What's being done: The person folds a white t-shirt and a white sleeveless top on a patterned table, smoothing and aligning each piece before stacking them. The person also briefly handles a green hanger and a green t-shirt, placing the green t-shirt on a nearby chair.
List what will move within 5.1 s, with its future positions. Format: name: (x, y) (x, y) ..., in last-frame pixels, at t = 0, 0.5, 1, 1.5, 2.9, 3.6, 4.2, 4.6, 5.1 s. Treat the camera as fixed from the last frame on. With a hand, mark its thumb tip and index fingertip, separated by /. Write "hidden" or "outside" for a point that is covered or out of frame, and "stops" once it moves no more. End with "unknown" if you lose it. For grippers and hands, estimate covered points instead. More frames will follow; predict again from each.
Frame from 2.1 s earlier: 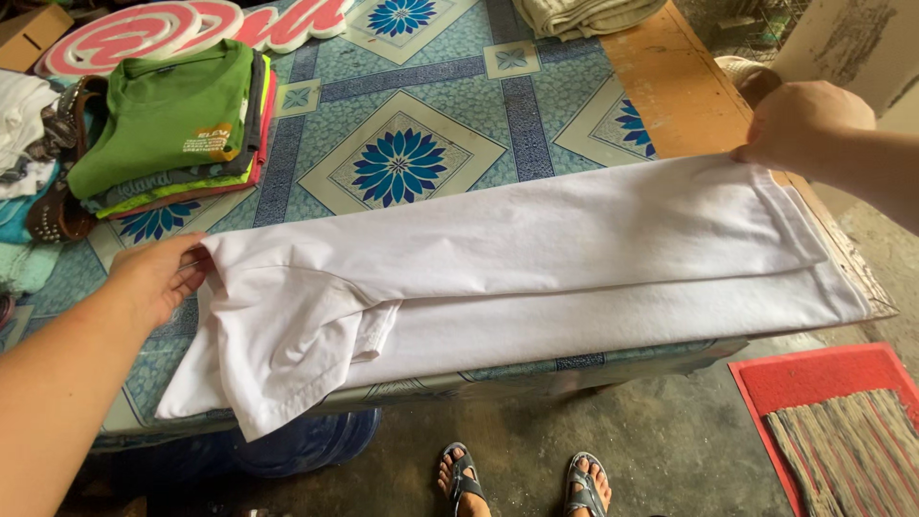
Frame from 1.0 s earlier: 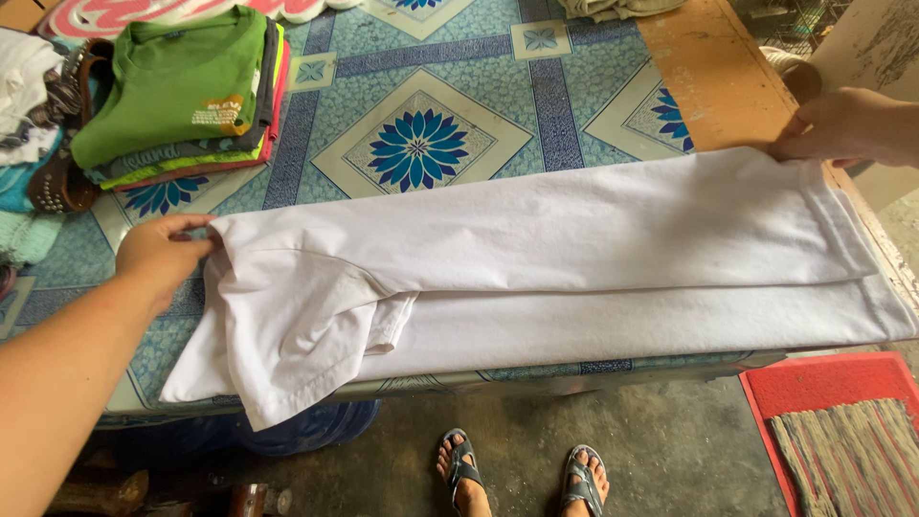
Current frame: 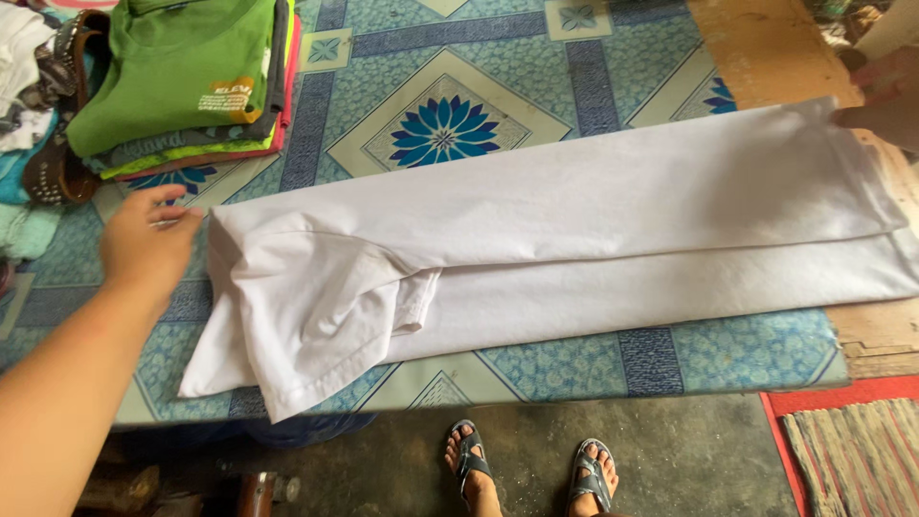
white t-shirt: (553, 241) (572, 241) (573, 249) (567, 248) (558, 274) (555, 235) (544, 238) stops
left hand: (197, 214)/(186, 197) (318, 417)/(319, 342) (226, 389)/(242, 358) (242, 373)/(232, 353) (228, 238)/(255, 233) (255, 188)/(264, 189) (261, 208)/(255, 182) (253, 204)/(259, 192) (247, 236)/(226, 196)
right hand: (817, 126)/(835, 108) (850, 235)/(876, 256) (868, 215)/(885, 213) (464, 356)/(412, 345) (411, 204)/(405, 211) (364, 406)/(340, 393) (390, 421)/(356, 406) (418, 348)/(405, 329) (456, 366)/(431, 334)

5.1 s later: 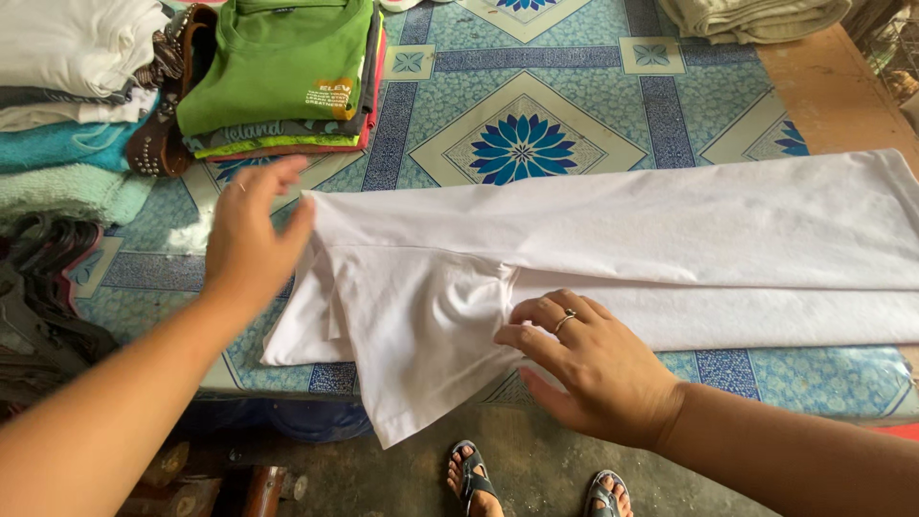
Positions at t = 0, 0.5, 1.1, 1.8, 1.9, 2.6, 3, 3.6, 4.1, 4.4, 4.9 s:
white t-shirt: (617, 261) (620, 247) (620, 271) (596, 268) (596, 268) (613, 260) (623, 265) (580, 279) (569, 264) (548, 267) (562, 265)
left hand: (320, 223)/(305, 183) (344, 298)/(369, 292) (350, 207)/(347, 216) (340, 212)/(326, 187) (323, 198)/(311, 170) (302, 190)/(299, 191) (446, 243)/(435, 198) (528, 164)/(527, 177) (549, 259)/(541, 188) (602, 259)/(599, 206) (643, 189)/(634, 162)
right hand: (521, 374)/(501, 339) (483, 267)/(481, 272) (483, 200)/(483, 189) (679, 217)/(677, 180) (772, 201)/(772, 165) (893, 177)/(892, 180) (903, 248)/(903, 244) (678, 174)/(660, 163) (734, 235)/(728, 201) (654, 288)/(660, 222) (743, 290)/(760, 271)

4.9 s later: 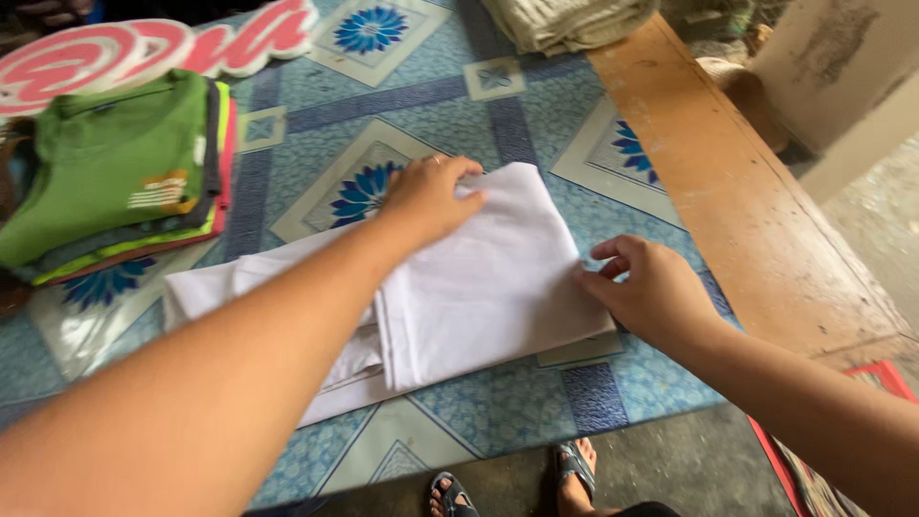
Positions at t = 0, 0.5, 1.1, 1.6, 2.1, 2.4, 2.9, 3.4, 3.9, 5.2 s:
white t-shirt: (416, 294) (425, 294) (408, 255) (326, 244) (405, 273) (425, 286) (435, 266) (454, 258) (468, 260) (363, 229)
left hand: (480, 201)/(471, 176) (539, 166)/(516, 177) (451, 31)/(462, 51) (279, 3)/(303, 22) (377, 224)/(362, 198) (421, 189)/(419, 173) (526, 145)/(515, 145) (560, 130)/(551, 146) (577, 144)/(574, 114) (330, 174)/(319, 49)
right hand: (577, 277)/(595, 253) (567, 301)/(594, 293) (516, 266)/(547, 216) (449, 157)/(458, 140) (592, 244)/(600, 233) (619, 287)/(622, 244) (640, 280)/(632, 246) (652, 256)/(644, 232) (661, 266)/(655, 217) (452, 186)/(431, 187)

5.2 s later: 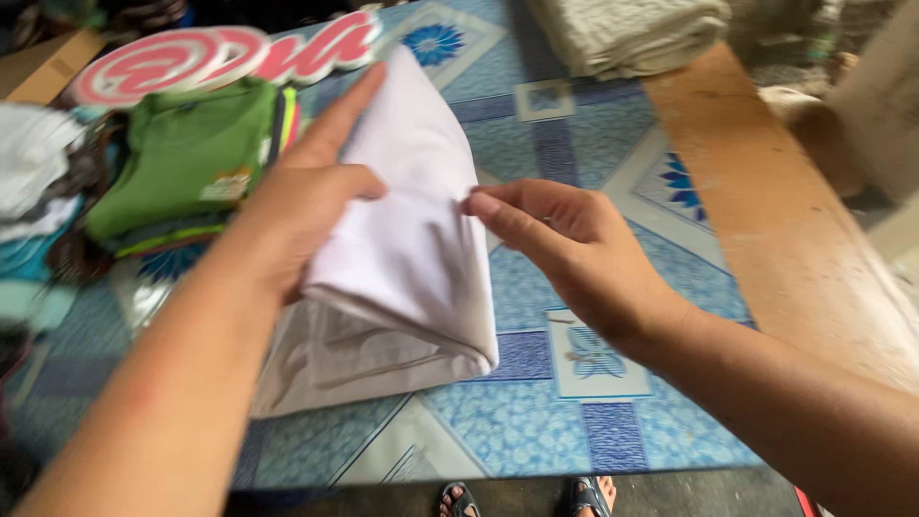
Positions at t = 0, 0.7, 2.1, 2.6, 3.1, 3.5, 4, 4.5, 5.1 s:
white t-shirt: (395, 258) (297, 322) (357, 311) (370, 311) (375, 322) (359, 325) (310, 323) (368, 307) (388, 297)
left hand: (370, 198)/(370, 82) (256, 325)/(248, 277) (281, 332)/(304, 342) (288, 335)/(313, 347) (290, 349)/(293, 369) (289, 354)/(291, 370) (372, 363)/(362, 298) (337, 226)/(333, 214) (359, 211)/(366, 192)
right hand: (483, 221)/(464, 216) (355, 300)/(347, 244) (461, 358)/(461, 309) (484, 332)/(502, 338) (513, 331)/(528, 347) (474, 350)/(501, 368) (372, 353)/(395, 285) (353, 384)/(355, 323) (347, 392)/(330, 338)

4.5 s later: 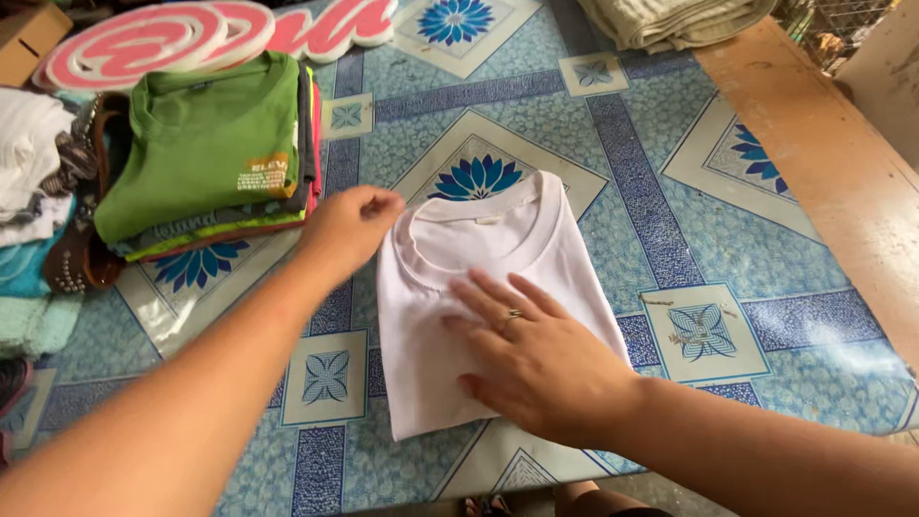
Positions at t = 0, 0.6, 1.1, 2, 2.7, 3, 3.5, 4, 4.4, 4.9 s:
white t-shirt: (491, 302) (495, 295) (487, 303) (484, 313) (424, 332) (197, 360) (117, 388) (113, 388) (145, 396) (145, 396)
left hand: (408, 213)/(397, 200) (422, 197)/(422, 176) (464, 277)/(436, 226) (431, 403)/(390, 348) (346, 346)/(337, 320) (102, 389)/(103, 354) (125, 402)/(76, 346) (168, 415)/(128, 344) (376, 493)/(313, 388) outside
right hand: (470, 390)/(461, 321) (464, 399)/(434, 338) (527, 305)/(544, 237) (574, 369)/(590, 300) (480, 304)/(464, 260) (265, 341)/(268, 276) (171, 407)/(193, 326) (163, 465)/(182, 370) (500, 498)/(539, 409) outside

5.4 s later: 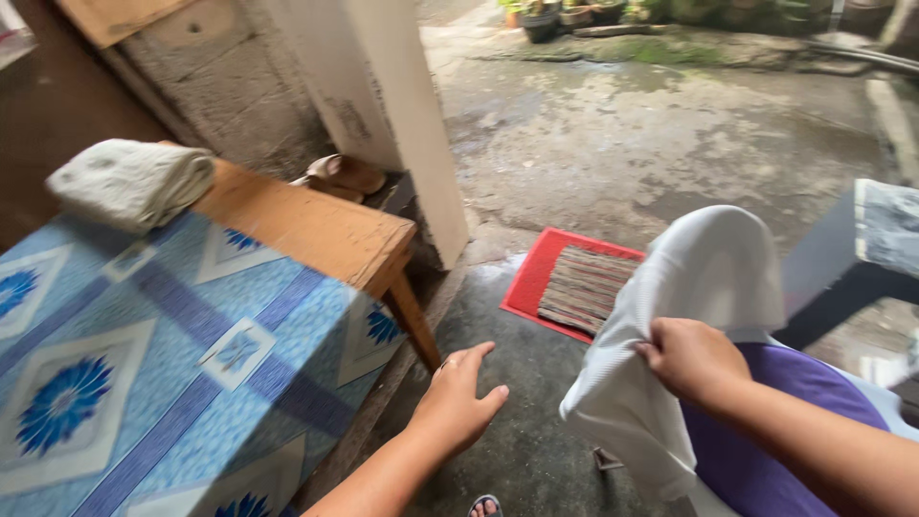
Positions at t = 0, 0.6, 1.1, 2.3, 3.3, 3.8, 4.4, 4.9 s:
white sleeveless top: (668, 337) (680, 365) (631, 326) outside outside outside hidden hidden
green plastic hanger: hidden hidden (531, 254) (225, 298) hidden outside hidden hidden
left hand: (506, 392)/(487, 345) (624, 354)/(648, 396) (549, 260)/(471, 253) outside outside unknown
right hand: (637, 346)/(656, 349) (743, 348)/(727, 351) (677, 383)/(671, 391) (213, 233)/(222, 268) unknown

